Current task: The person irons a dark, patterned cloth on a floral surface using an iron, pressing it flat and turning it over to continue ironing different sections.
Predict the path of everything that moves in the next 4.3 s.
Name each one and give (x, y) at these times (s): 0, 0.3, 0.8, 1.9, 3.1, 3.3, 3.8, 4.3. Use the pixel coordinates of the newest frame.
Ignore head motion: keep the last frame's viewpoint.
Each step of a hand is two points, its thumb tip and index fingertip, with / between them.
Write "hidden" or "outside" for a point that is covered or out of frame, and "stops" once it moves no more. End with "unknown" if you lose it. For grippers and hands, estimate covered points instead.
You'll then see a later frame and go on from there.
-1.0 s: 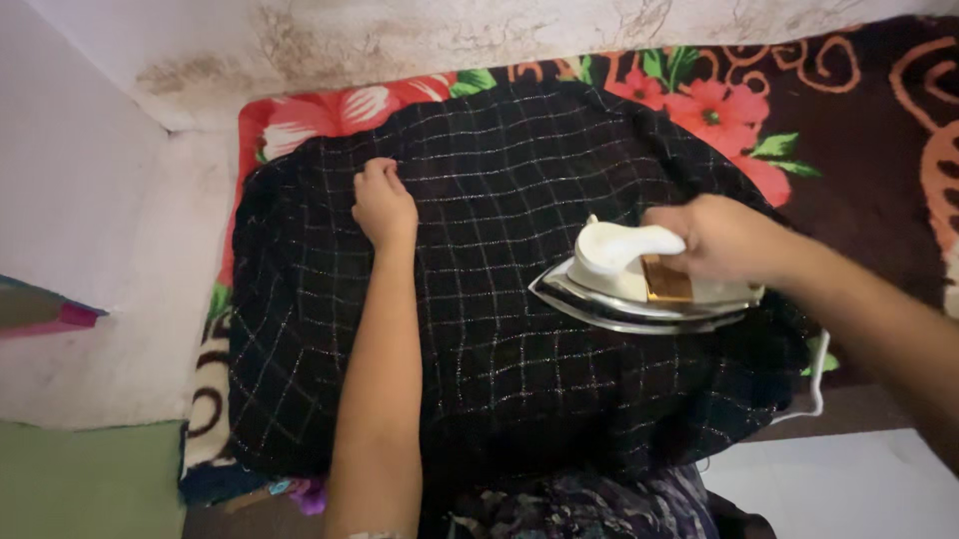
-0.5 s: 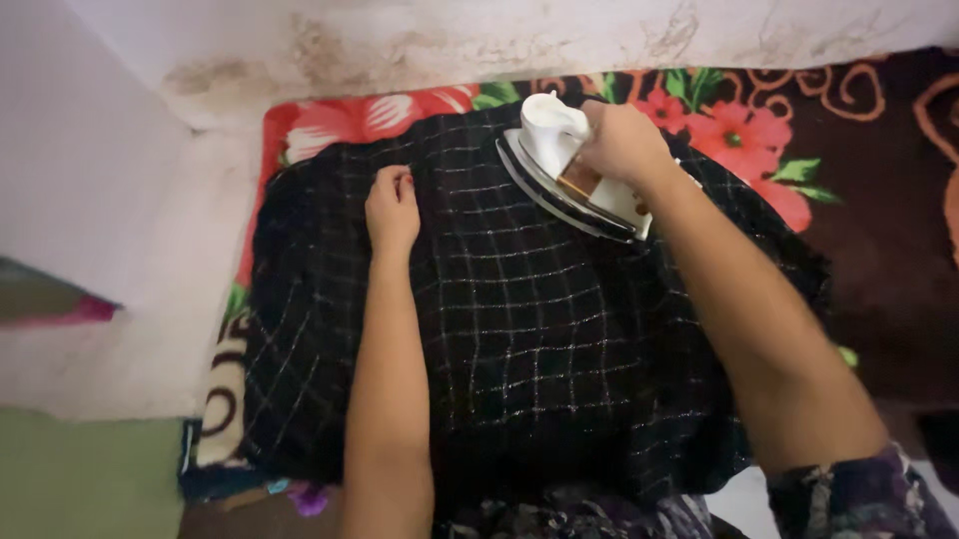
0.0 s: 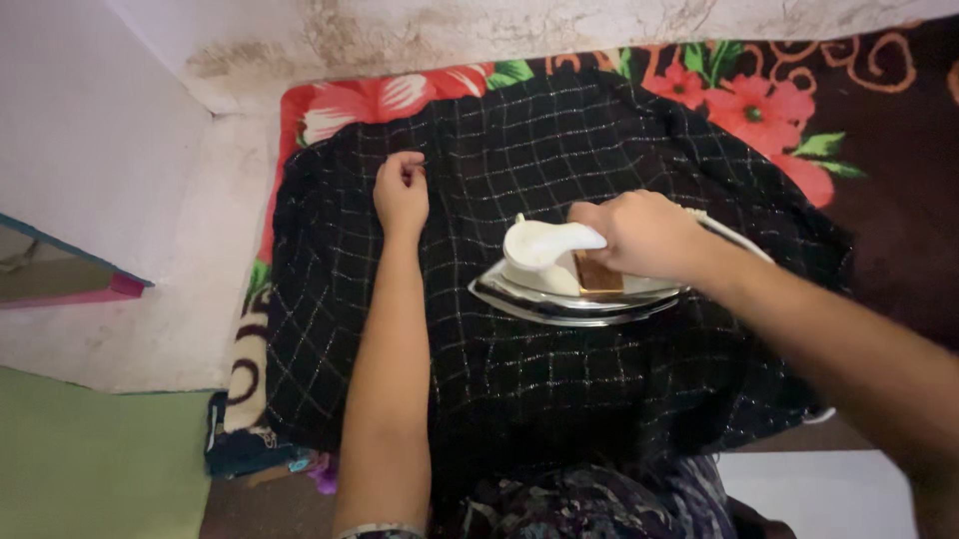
white electric iron: (581, 277) (532, 181) (582, 281) (884, 150) (777, 157) (792, 157) stops
black checked cloth: (539, 284) (539, 284) (539, 284) (564, 290) (548, 290) (545, 298) (551, 283) (549, 285)
left hand: (416, 170)/(416, 160) (406, 165)/(406, 156) (411, 162)/(409, 153) (439, 170)/(428, 169) (442, 171)/(424, 173) (460, 214)/(423, 202) (446, 88)/(435, 87) (459, 175)/(439, 156)
right hand: (587, 250)/(583, 231) (541, 158)/(545, 135) (590, 260)/(583, 241) (878, 156)/(947, 108) (776, 145)/(832, 101) (677, 183)/(730, 154) (664, 120)/(678, 122) (737, 103)/(806, 73)

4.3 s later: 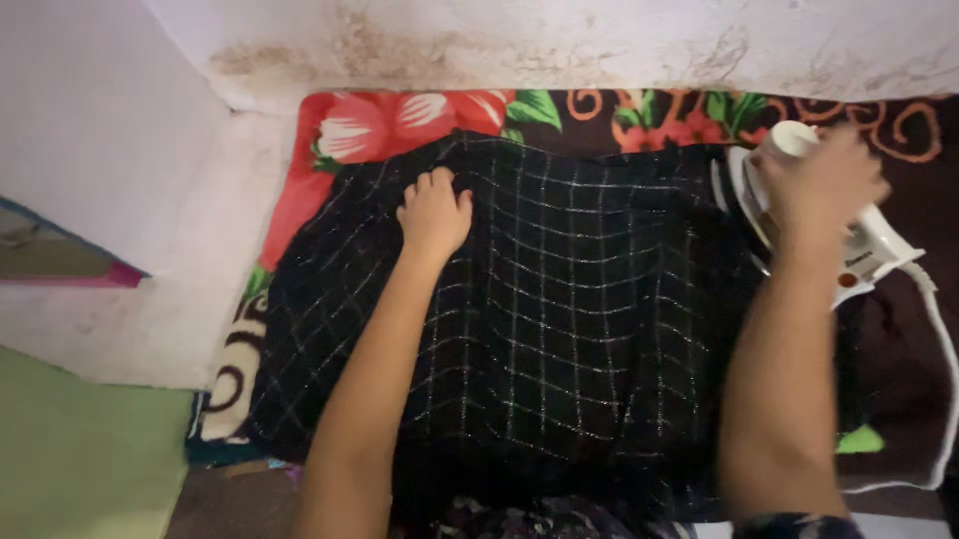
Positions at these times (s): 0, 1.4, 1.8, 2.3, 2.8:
white electric iron: (809, 214) (613, 223) (590, 286) (535, 193) (576, 343)
left hand: (469, 197)/(452, 176) (442, 191)/(437, 189) (429, 179)/(426, 176) stops
right hand: (756, 157)/(830, 137) (585, 194)/(630, 175) (565, 274)/(585, 244) (504, 173)/(549, 152) (549, 340)/(578, 304)

